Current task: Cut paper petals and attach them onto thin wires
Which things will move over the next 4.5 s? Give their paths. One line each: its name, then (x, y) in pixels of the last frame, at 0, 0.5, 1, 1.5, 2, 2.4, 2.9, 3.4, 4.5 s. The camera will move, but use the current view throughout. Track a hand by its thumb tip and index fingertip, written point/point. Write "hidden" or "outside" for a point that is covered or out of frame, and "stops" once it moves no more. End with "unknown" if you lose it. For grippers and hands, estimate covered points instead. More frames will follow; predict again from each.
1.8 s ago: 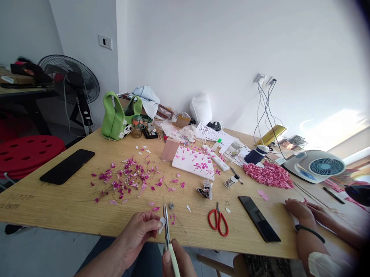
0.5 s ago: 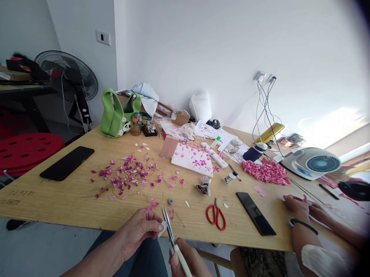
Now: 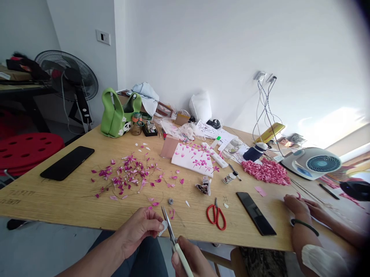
white-handled scissors: hidden hidden (177, 246) (180, 249) (200, 209) stops
white paper petal: (164, 227) (164, 228) (163, 230) (164, 229) (157, 214) (156, 210) (160, 209) (159, 211) hidden
left hand: (165, 228)/(164, 226) (163, 229)/(164, 227) (164, 231)/(164, 230) (165, 230)/(164, 230) (157, 215)/(154, 217) (156, 209)/(155, 211) (159, 210)/(158, 208) (157, 213)/(156, 210) (150, 223)/(146, 228)

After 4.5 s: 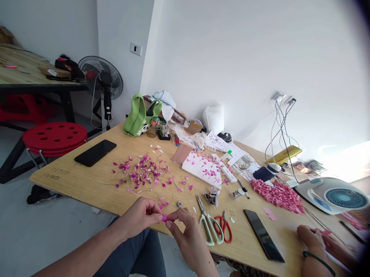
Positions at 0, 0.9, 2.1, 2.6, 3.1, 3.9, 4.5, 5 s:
white paper petal: hidden (171, 204) (189, 204) stops
pink petal: (164, 219) (207, 221) (171, 237) (156, 213) (151, 203) (156, 203) stops
pink petal: hidden hidden (166, 203) (166, 203) (166, 203) (177, 202) (186, 202) (174, 213)
left hand: (168, 217)/(163, 221) (171, 202)/(170, 206) (173, 229)/(165, 235) (158, 210)/(152, 218) (154, 200)/(149, 207) (156, 197)/(154, 203) (160, 187)/(157, 196) (172, 213)/(170, 218)
right hand: (169, 220)/(167, 223) (208, 229)/(206, 227) unknown

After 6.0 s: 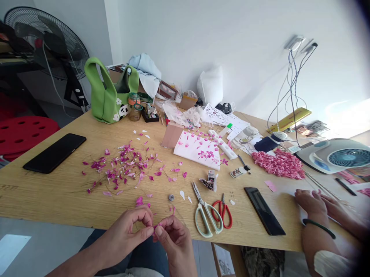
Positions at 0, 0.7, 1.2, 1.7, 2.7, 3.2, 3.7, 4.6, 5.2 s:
white paper petal: (182, 195) (182, 195) (182, 195) (182, 195) (182, 195) (182, 195) (181, 193) (175, 200) (156, 203)
pink petal: (154, 229) (190, 177) (174, 198) (174, 202) (171, 210) (167, 224) (160, 206) (149, 197) (153, 211)
left hand: (153, 226)/(149, 234) (161, 193)/(165, 196) (176, 193)/(175, 202) (168, 189)/(163, 197) (171, 207)/(170, 218) (164, 224)/(163, 231) (154, 207)/(154, 218) (147, 202)/(144, 210) (153, 203)/(156, 211)
right hand: (160, 225)/(158, 229) (194, 176)/(190, 178) (180, 202)/(176, 200) (180, 206)/(178, 205) (176, 205)/(175, 207) (173, 222)/(170, 225) (185, 195)/(181, 193) (174, 198)/(174, 201) (157, 202)/(156, 205)

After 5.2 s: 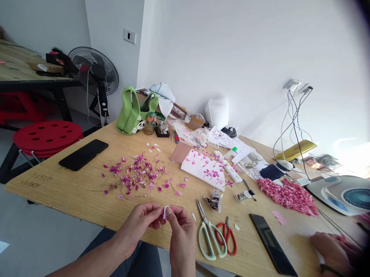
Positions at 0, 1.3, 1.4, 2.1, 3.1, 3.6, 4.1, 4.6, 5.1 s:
white paper petal: (165, 211) (165, 215) (165, 215) (167, 213) hidden hidden hidden (161, 237) hidden
pink petal: (164, 217) (164, 221) (164, 221) hidden hidden (165, 224) (163, 234) (164, 236) (165, 231)
left hand: (166, 208)/(167, 217) (166, 210)/(163, 223) (165, 210)/(162, 223) (169, 217)/(167, 223) (160, 219)/(164, 222) (156, 223)/(166, 224) (165, 227)/(162, 236) (163, 228)/(162, 238) (166, 233)/(160, 240)
right hand: (169, 208)/(166, 212) (169, 211)/(168, 216) (169, 211)/(168, 216) (168, 211)/(168, 218) (177, 212)/(166, 222) (171, 221)/(169, 232) (169, 230)/(166, 239) (170, 232)/(168, 239) (174, 222)/(166, 238)

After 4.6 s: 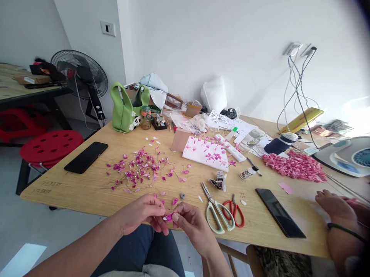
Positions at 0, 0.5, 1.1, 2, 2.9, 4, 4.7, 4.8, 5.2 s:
white paper petal: (165, 219) hidden hidden hidden (163, 219) hidden hidden (171, 213) (174, 216)
left hand: (168, 211)/(168, 220) (171, 215)/(167, 222) (167, 218)/(164, 227) (169, 219)/(168, 224) (161, 211)/(168, 218) (166, 215)/(165, 223) (164, 219)/(173, 216) (163, 216)/(174, 211) (174, 215)/(174, 214)
right hand: (174, 214)/(174, 220) (177, 204)/(172, 220) (164, 214)/(168, 219) (164, 211)/(170, 219) (169, 208)/(174, 218) (169, 209)/(170, 215) (172, 208)/(175, 220) (175, 208)/(176, 220) (178, 214)/(179, 227)

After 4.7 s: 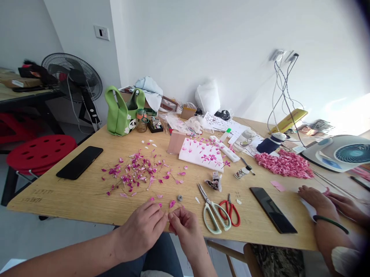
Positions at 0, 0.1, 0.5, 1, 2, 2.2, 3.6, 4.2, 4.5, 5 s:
white paper petal: hidden (168, 216) (171, 219) (175, 210) (177, 210) (177, 209) (175, 204) (176, 207) (181, 209) hidden
left hand: (162, 222)/(170, 219) (160, 219)/(171, 213) (171, 218)/(171, 217) (168, 206)/(174, 206) (179, 206)/(180, 215) (180, 204)/(180, 214) (177, 200)/(175, 209) (178, 209)/(180, 211) (180, 213)/(181, 207) (169, 228)/(171, 235)
right hand: (169, 210)/(173, 222) (172, 210)/(174, 222) (175, 216)/(177, 229) (183, 209)/(181, 221) (182, 210)/(177, 220) (182, 210)/(177, 220) (204, 210)/(202, 210) (184, 208)/(181, 216) (188, 213)/(185, 215) (183, 242)/(175, 241)

